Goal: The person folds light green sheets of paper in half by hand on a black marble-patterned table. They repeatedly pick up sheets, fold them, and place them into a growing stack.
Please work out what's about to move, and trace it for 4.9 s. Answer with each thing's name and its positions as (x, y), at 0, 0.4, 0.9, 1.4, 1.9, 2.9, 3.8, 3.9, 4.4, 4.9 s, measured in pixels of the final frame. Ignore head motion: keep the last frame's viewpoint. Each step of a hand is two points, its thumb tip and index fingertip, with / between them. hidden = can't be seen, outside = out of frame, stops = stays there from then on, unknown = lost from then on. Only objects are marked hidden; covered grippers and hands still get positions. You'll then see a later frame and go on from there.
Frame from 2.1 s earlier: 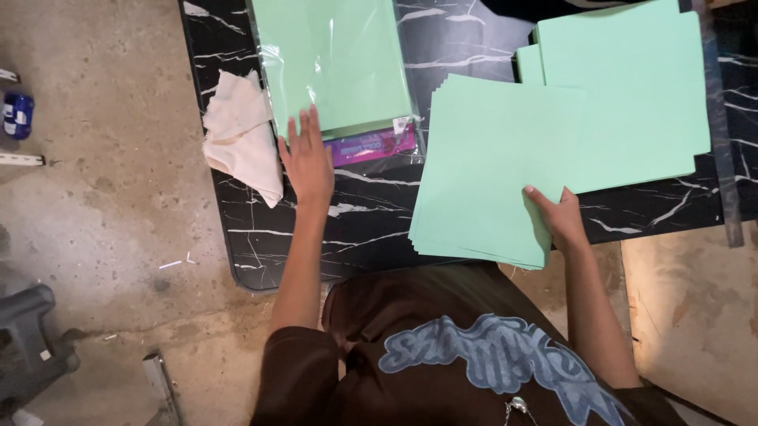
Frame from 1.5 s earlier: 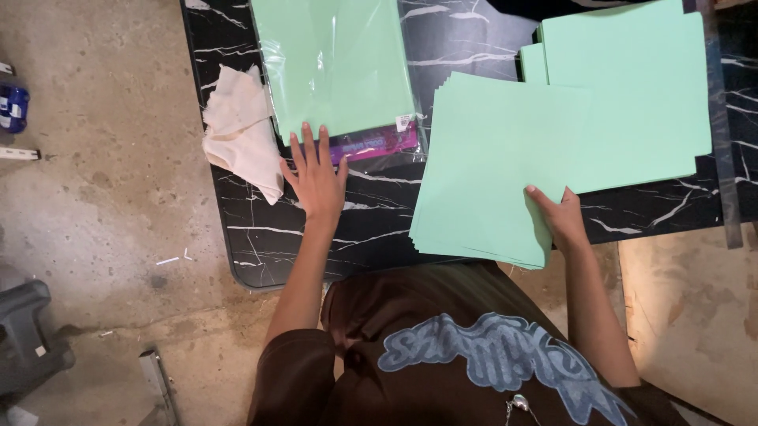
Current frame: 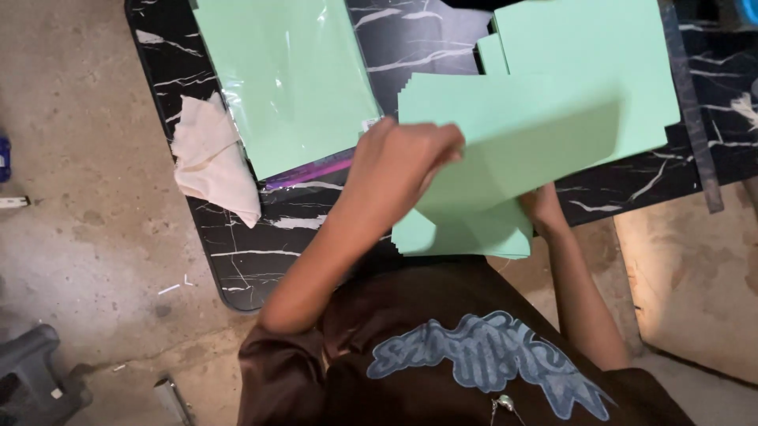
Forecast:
stack of light green paper: (464, 201) (462, 224) (463, 209) (458, 222) (467, 176) (464, 164) (500, 235) (464, 176) (471, 168) (471, 168)
light green paper sheet: (509, 148) (468, 137) (459, 130) (447, 139) (454, 167) hidden hidden hidden hidden hidden
light green paper sheet: hidden hidden hidden hidden hidden (289, 72) (460, 182) (468, 178) hidden hidden
left hand: (449, 152)/(451, 147) (437, 80)/(444, 78) (423, 80)/(430, 74) (411, 87)/(423, 79) (446, 85)/(459, 81) (280, 156)/(282, 147) (442, 100)/(444, 92) (438, 99)/(441, 91) (337, 119)/(323, 104) (312, 165)/(281, 134)
right hand: (514, 185)/(520, 166) (511, 180)/(510, 174) (520, 173)/(508, 181) (543, 158)/(522, 178) (517, 167)/(509, 175) (505, 174)/(506, 175) (513, 184)/(506, 183) (523, 174)/(507, 183) (513, 178)/(512, 181) (511, 178)/(511, 181)

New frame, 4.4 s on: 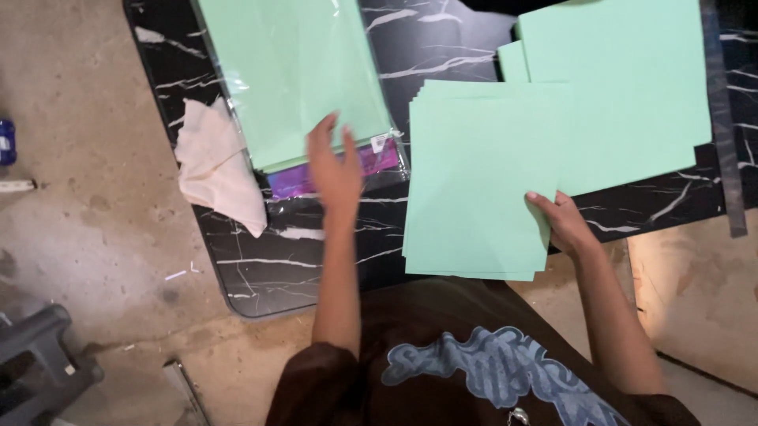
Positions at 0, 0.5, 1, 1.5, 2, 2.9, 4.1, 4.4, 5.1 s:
stack of light green paper: (486, 180) (485, 179) (488, 174) (489, 176) (493, 211) (488, 176) stops
light green paper sheet: (302, 73) (297, 83) (305, 91) (322, 187) (454, 193) hidden hidden hidden hidden
light green paper sheet: hidden hidden hidden hidden hidden (306, 57) (313, 73) (312, 73) (313, 161)
left hand: (351, 130)/(336, 113) (323, 171)/(293, 140) (294, 164)/(282, 140) (328, 290)/(339, 277) (409, 130)/(428, 116) (352, 120)/(329, 87) (313, 142)/(328, 158) (301, 139)/(316, 149) (270, 203)/(277, 236)

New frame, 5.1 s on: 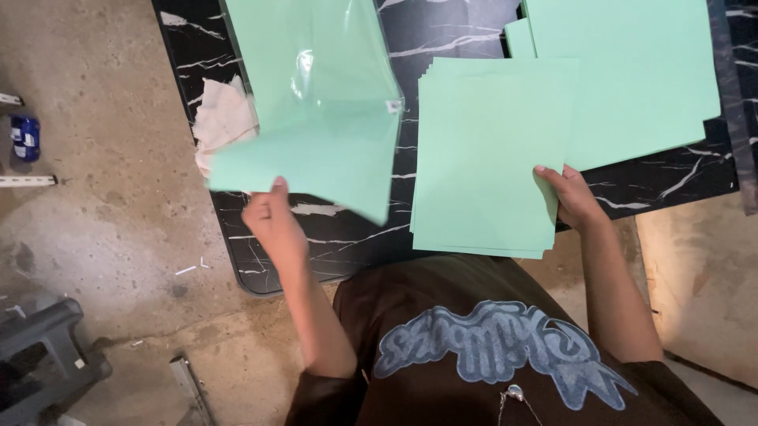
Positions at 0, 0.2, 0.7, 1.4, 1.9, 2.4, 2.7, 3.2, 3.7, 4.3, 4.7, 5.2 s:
stack of light green paper: (493, 157) (492, 157) (487, 156) (539, 104) (532, 70) (514, 117) (505, 98) (510, 132) (517, 143) (552, 165) (553, 163) (559, 156)
light green paper sheet: (320, 142) (331, 89) (489, 153) hidden hidden hidden hidden hidden hidden hidden hidden hidden
left hand: (280, 183)/(287, 216) (379, 163)/(381, 179) (505, 237)/(495, 232) (423, 113)/(425, 84) (429, 129)/(428, 127) (435, 137)/(385, 119) (413, 142)/(391, 131) (437, 164)/(404, 143) (451, 188)/(431, 173) (461, 219)/(435, 194) (444, 200)/(438, 186) (430, 214)/(427, 172)
right hand: (537, 167)/(534, 168) (536, 168)/(533, 170) (575, 149)/(547, 154) (586, 151)/(595, 129) (541, 113)/(543, 113) (568, 115)/(569, 103) (584, 101)/(569, 115) (565, 136)/(560, 117) (544, 151)/(543, 133) (725, 147)/(613, 111) (721, 120)/(614, 98) (712, 89)/(625, 89)

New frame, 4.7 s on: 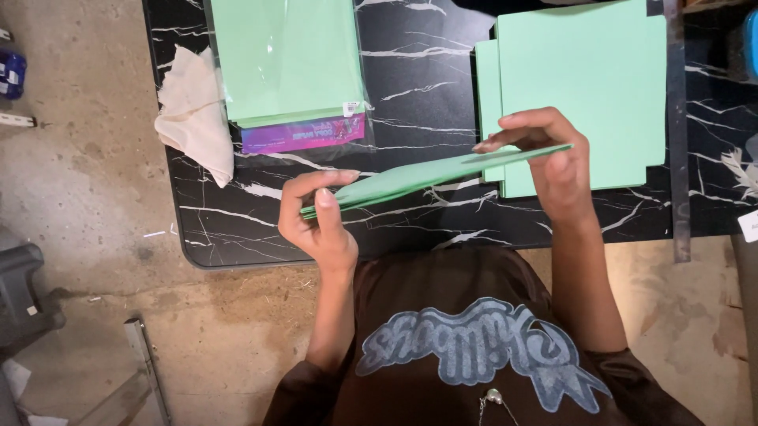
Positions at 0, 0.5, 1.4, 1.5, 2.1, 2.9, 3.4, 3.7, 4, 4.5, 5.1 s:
stack of light green paper: (429, 174) (432, 169) (433, 174) (435, 170) (430, 154) (422, 132) (416, 140) (425, 156) (434, 161) (446, 114) (407, 152)
left hand: (325, 188)/(331, 176) (305, 198)/(313, 159) (367, 203)/(339, 172) (363, 195)/(352, 183) (376, 181)/(362, 162) (394, 174)/(388, 167) (386, 178)/(360, 162) (343, 167)/(319, 153) (322, 177)/(312, 132) (367, 133)/(353, 122) (353, 149)/(341, 140)
right hand: (560, 163)/(503, 127) (565, 135)/(513, 121) (499, 176)/(511, 127) (496, 167)/(508, 144) (459, 164)/(459, 143) (440, 179)/(442, 176) (435, 187)/(447, 160) (455, 179)/(481, 126) (503, 203)/(542, 105) (495, 129)/(500, 118) (452, 148)/(454, 125)

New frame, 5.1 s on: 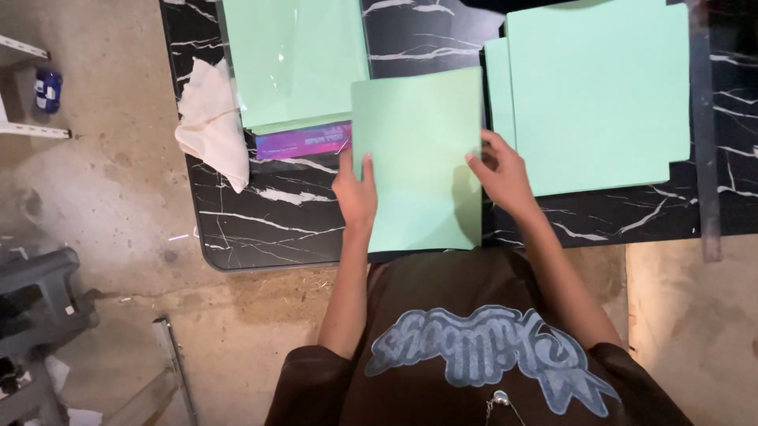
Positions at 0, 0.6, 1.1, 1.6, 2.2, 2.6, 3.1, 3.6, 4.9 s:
stack of light green paper: (420, 160) (410, 175) (413, 178) (403, 178) (395, 176) (399, 177) (393, 174) (399, 176) (392, 169)
left hand: (367, 156)/(356, 146) (361, 168)/(353, 150) (362, 176)/(359, 161) (333, 155)/(330, 147) (357, 155)/(349, 144) (354, 151)/(344, 146) (348, 161)/(343, 158) (347, 144)/(330, 137) (345, 159)/(341, 154)
right hand: (466, 156)/(469, 133) (413, 138)/(411, 111) (370, 124)/(363, 100) (376, 124)/(373, 124) (391, 143)/(390, 139) (403, 132)/(399, 130) (376, 139)/(378, 125) (401, 160)/(389, 156) (369, 141)/(355, 123)

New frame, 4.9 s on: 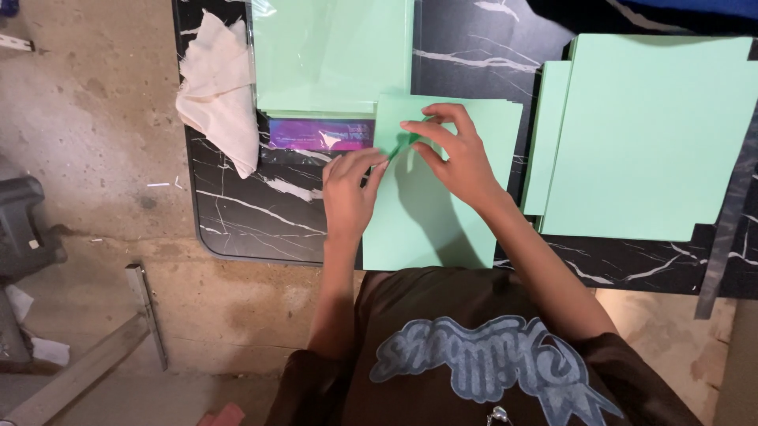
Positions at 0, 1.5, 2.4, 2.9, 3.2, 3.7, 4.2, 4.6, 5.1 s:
left hand: (384, 165)/(380, 158) (377, 129)/(369, 121) (376, 137)/(365, 116) (384, 155)/(388, 139) (388, 128)/(369, 122) (376, 134)/(373, 115) (369, 136)/(365, 134) (379, 129)/(370, 126) (379, 130)/(379, 118)
right hand: (416, 149)/(405, 127) (444, 159)/(429, 147) (425, 160)/(412, 142) (427, 140)/(418, 127) (438, 151)/(425, 142) (424, 138)/(423, 125) (426, 140)/(425, 131) (429, 142)/(426, 133) (414, 134)/(406, 104)

